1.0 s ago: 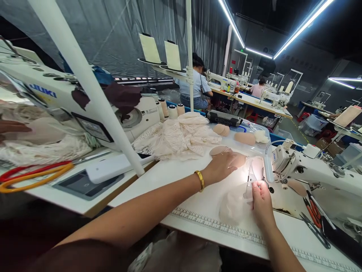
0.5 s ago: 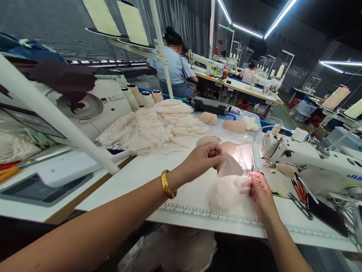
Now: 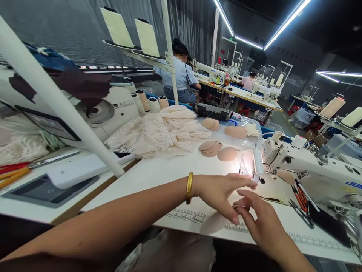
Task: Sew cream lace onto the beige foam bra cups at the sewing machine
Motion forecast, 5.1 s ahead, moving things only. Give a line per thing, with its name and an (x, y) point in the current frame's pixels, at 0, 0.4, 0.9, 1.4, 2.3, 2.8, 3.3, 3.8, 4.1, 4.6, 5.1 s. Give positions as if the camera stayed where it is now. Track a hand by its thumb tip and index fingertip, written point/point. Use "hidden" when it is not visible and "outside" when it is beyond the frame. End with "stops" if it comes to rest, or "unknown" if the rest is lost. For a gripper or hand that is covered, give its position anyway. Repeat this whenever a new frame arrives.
beige foam bra cup: (235, 176) (238, 180) (243, 185) (244, 186) (243, 185) (243, 185) (243, 184) (244, 165) (237, 179) (237, 202) (240, 196)
cream lace piece: (233, 191) (237, 185) (227, 169) (227, 168) (240, 184) (240, 186) (240, 185) (241, 168) (227, 176) (234, 205) (231, 197)
left hand: (236, 217)/(251, 184) (228, 177)/(228, 182) (238, 182)/(234, 188) (239, 182)/(235, 187) (245, 180)/(248, 180) (245, 176)/(243, 181) (244, 172)/(247, 177) (239, 167)/(241, 174) (244, 212)/(246, 208) (236, 203)/(242, 190) (232, 176)/(234, 177)
right hand: (242, 205)/(240, 189) (247, 184)/(242, 179) (254, 186)/(244, 186) (253, 186)/(244, 183) (255, 182)/(248, 179) (255, 183)/(251, 186) (256, 182)/(250, 183) (254, 180)/(252, 183) (245, 184)/(249, 179) (251, 189)/(242, 181) (243, 197)/(250, 182)

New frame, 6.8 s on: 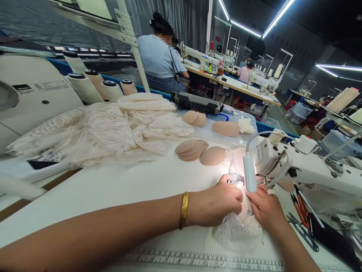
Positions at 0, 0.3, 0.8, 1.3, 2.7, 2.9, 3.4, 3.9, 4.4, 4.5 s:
beige foam bra cup: (243, 206) (242, 206) (240, 195) (239, 190) (241, 196) (243, 196) (241, 189) stops
cream lace piece: (238, 229) (238, 230) (237, 212) (238, 206) (241, 199) (243, 199) (240, 194) stops
left hand: (219, 210)/(232, 219) (218, 210)/(232, 218) (221, 195)/(225, 200) (220, 192)/(230, 194) (226, 205)/(228, 202) (225, 192)/(231, 200) (227, 186)/(234, 196) (229, 183)/(236, 191) stops
right hand: (256, 198)/(244, 197) (257, 198)/(245, 198) (256, 198)/(246, 198) (260, 197)/(250, 196) (259, 197)/(252, 197) (258, 197)/(249, 201) (253, 194)/(247, 189) (253, 191)/(246, 184) (259, 190)/(257, 189) (259, 190)/(257, 189)

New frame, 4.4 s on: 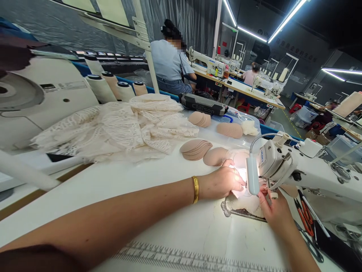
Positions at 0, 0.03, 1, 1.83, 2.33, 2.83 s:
beige foam bra cup: (243, 191) (243, 191) (243, 188) (241, 176) (239, 166) (240, 159)
cream lace piece: (242, 195) (242, 195) (242, 191) (240, 177) (238, 168) (239, 161)
lace-covered bra cup: (240, 158) (240, 158) (240, 158) (240, 158) (233, 149) (229, 137)
left hand: (231, 187)/(237, 194) (231, 187)/(236, 194) (231, 190)/(232, 193) (238, 193)/(234, 196) (231, 157)/(239, 157) (226, 131)/(223, 134)
right hand: (261, 193)/(260, 192) (261, 193)/(260, 192) (261, 194)/(258, 193) (252, 198)/(246, 196) stops

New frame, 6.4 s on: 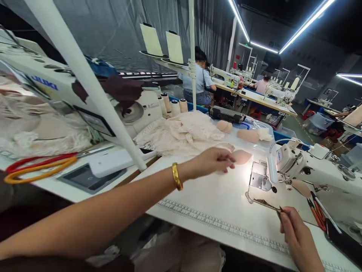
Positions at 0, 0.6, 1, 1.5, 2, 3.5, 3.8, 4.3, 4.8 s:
dark metal scissors: (269, 206) (266, 205) (279, 209) (304, 215) stops
cream lace piece: hidden (244, 199) (235, 190) (247, 208) (241, 201) (253, 187) (253, 195) stops
cream lace piece: hidden hidden (232, 193) (214, 192) (220, 182) stops
beige foam bra cup: (241, 157) (241, 157) (241, 157) (241, 157) (241, 157) (251, 180) (255, 189) (257, 192) (259, 192)
left hand: (235, 156)/(234, 150) (233, 211)/(247, 193) (215, 189)/(226, 183) (246, 194)/(239, 195) (246, 188)/(225, 194) (238, 174)/(237, 178) (246, 191)/(245, 198) (250, 189)/(248, 194) (254, 191)/(249, 194)
right hand: (281, 217)/(277, 218) (249, 207)/(246, 212) (272, 219)/(271, 204) (257, 207)/(253, 200) (261, 193)/(258, 199) (264, 196)/(258, 194) (259, 195)/(251, 196) (268, 196)/(258, 193) (267, 196)/(259, 195)

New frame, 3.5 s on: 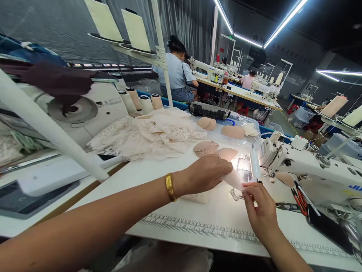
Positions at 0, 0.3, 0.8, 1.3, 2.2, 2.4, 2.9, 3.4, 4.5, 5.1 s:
cream lace piece: (236, 186) (239, 194) (240, 194) (241, 193) (239, 191) (239, 191) (240, 172) (226, 185) (234, 199) (237, 190)
beige foam bra cup: (234, 179) (240, 188) (243, 190) (244, 189) (242, 188) (241, 189) (242, 170) (239, 192) (244, 202) (244, 195)
left hand: (221, 174)/(219, 178) (231, 191)/(229, 198) (236, 187)/(233, 193) (240, 189)/(235, 193) (244, 178)/(242, 184) (242, 177)/(242, 185) (242, 172)/(242, 178) (238, 204)/(243, 214) (240, 186)/(241, 185) (246, 185)/(249, 187)
right hand: (248, 194)/(242, 192) (245, 192)/(237, 194) (254, 192)/(244, 190) (253, 192)/(245, 192) (254, 189)/(248, 188) (255, 189)/(248, 188) (255, 187)/(250, 186) (242, 201)/(248, 188) (250, 202)/(256, 187) (247, 213)/(259, 187)

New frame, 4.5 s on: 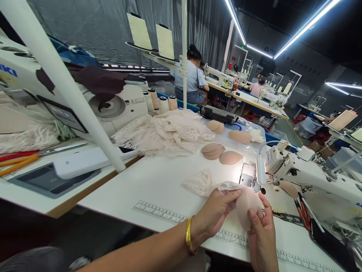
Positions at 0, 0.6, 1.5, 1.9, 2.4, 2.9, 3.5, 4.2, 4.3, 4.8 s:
cream lace piece: (238, 202) (242, 194) (248, 224) (250, 220) (249, 218) (249, 204) (249, 200) (248, 189) (247, 179) (247, 179)
beige foam bra cup: (248, 207) (248, 200) (251, 201) (251, 199) (251, 198) (249, 190) stops
left hand: (245, 190)/(245, 190) (252, 189)/(254, 192) (237, 202)/(241, 210) (236, 198)/(241, 208) (236, 197)/(242, 206) (236, 188)/(238, 193) (234, 183)/(240, 189) (238, 188)/(242, 188) (240, 198)/(240, 188) (249, 192)/(243, 194)
right hand: (253, 208)/(259, 193) (249, 219)/(263, 194) (262, 197)/(251, 194) (262, 195)/(252, 193) (262, 195)/(251, 189) (262, 196)/(252, 193) (267, 193)/(259, 189) (259, 199)/(255, 190) (253, 199)/(250, 193) (256, 197)/(253, 197)

